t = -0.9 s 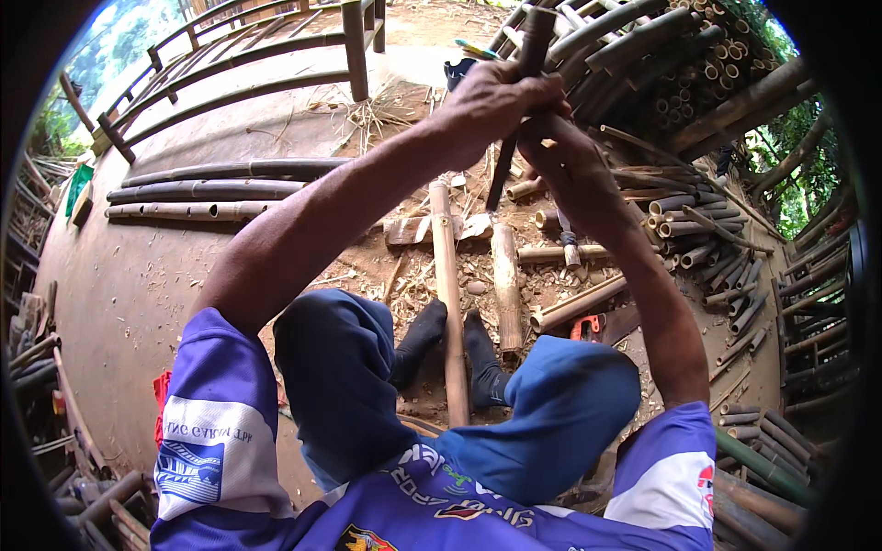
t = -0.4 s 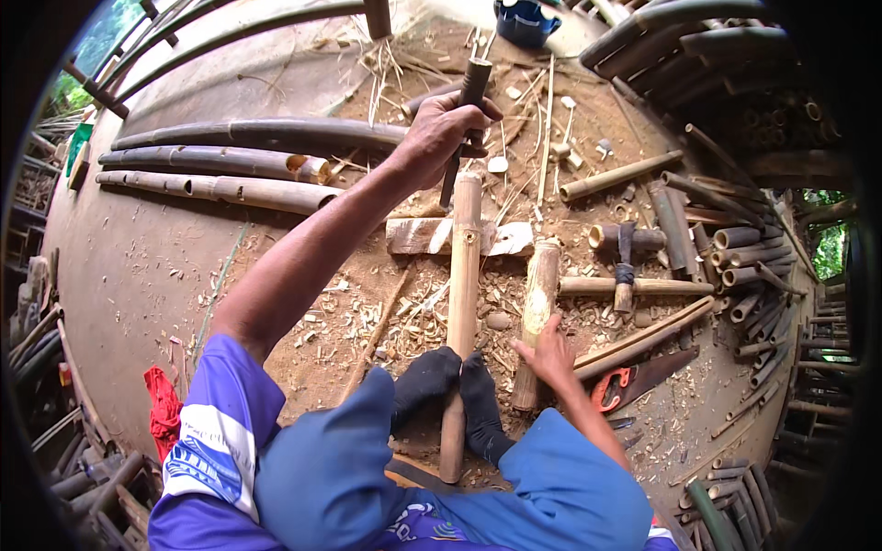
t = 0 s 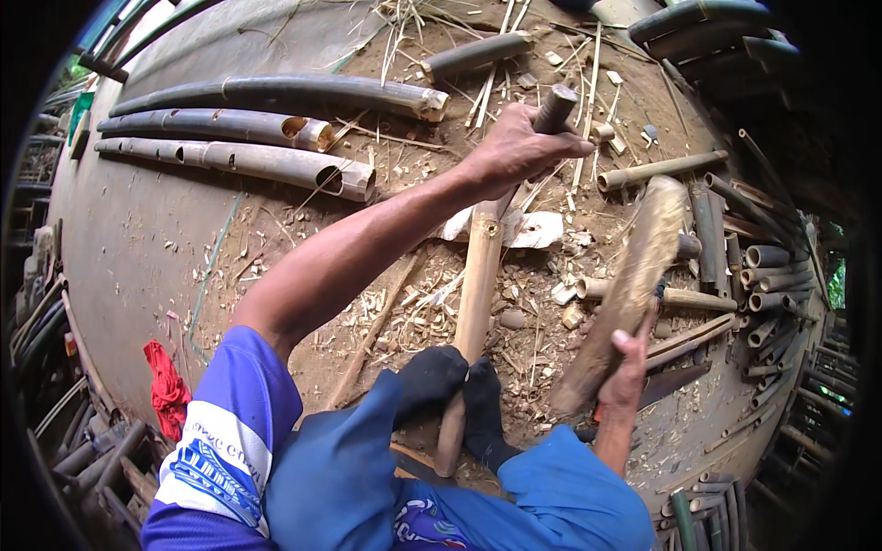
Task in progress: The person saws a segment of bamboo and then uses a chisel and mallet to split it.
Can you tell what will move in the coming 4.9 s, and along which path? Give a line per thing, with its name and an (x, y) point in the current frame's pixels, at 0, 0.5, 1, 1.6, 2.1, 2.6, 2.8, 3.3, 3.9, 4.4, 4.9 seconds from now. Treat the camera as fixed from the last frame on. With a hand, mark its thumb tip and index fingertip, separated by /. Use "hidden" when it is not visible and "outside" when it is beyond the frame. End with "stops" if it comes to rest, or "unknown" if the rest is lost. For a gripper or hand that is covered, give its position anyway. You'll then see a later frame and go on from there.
long chisel with dark handle: (532, 149) (538, 159) (532, 163) (517, 153) (523, 148) (518, 151) (504, 149) (523, 151) (507, 149) (540, 237) (589, 185)
thick frayed bamboo mallet: (627, 292) (655, 269) (677, 255) hidden hidden (785, 94) (614, 66) (755, 70) (753, 164) (709, 304) (698, 317)
left hand: (591, 151)/(582, 155) (598, 160)/(575, 167) (590, 162)/(570, 169) (565, 140)/(548, 155) (570, 139)/(554, 150) (563, 139)/(550, 148) (551, 135)/(537, 147) (569, 141)/(545, 152) (547, 139)/(544, 134) (594, 254)/(575, 238) (643, 207)/(618, 205)
right hand: (616, 334)/(639, 297) (619, 334)/(654, 274) (646, 324)/(684, 258) unknown

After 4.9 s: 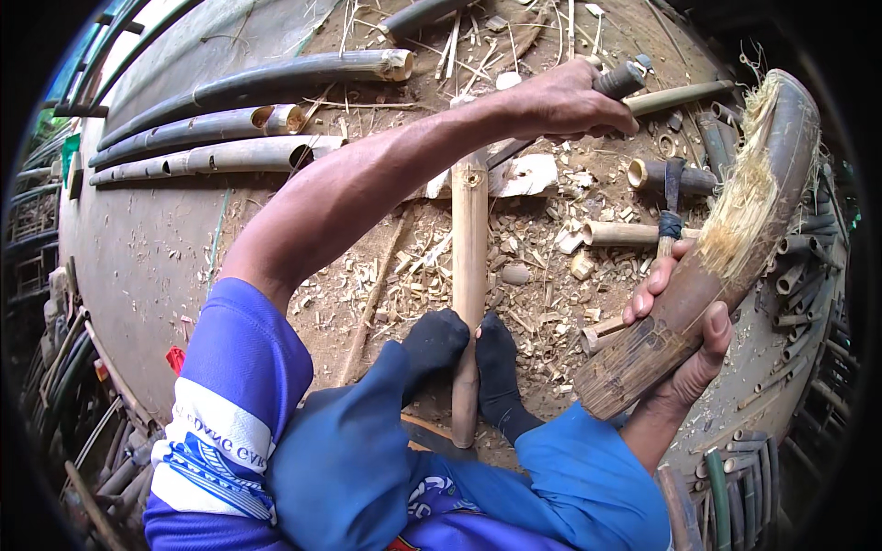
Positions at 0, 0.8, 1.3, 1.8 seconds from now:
long chisel with dark handle: (565, 113) (550, 124) (538, 101) (530, 97)
thick frayed bamboo mallet: (717, 255) (762, 248) (825, 197) (806, 130)
left hand: (633, 130)/(604, 130) (621, 146)/(589, 136) (592, 99)/(573, 101) (593, 94)/(563, 95)
right hand: (718, 309)/(677, 240) (780, 276)/(763, 218) unknown

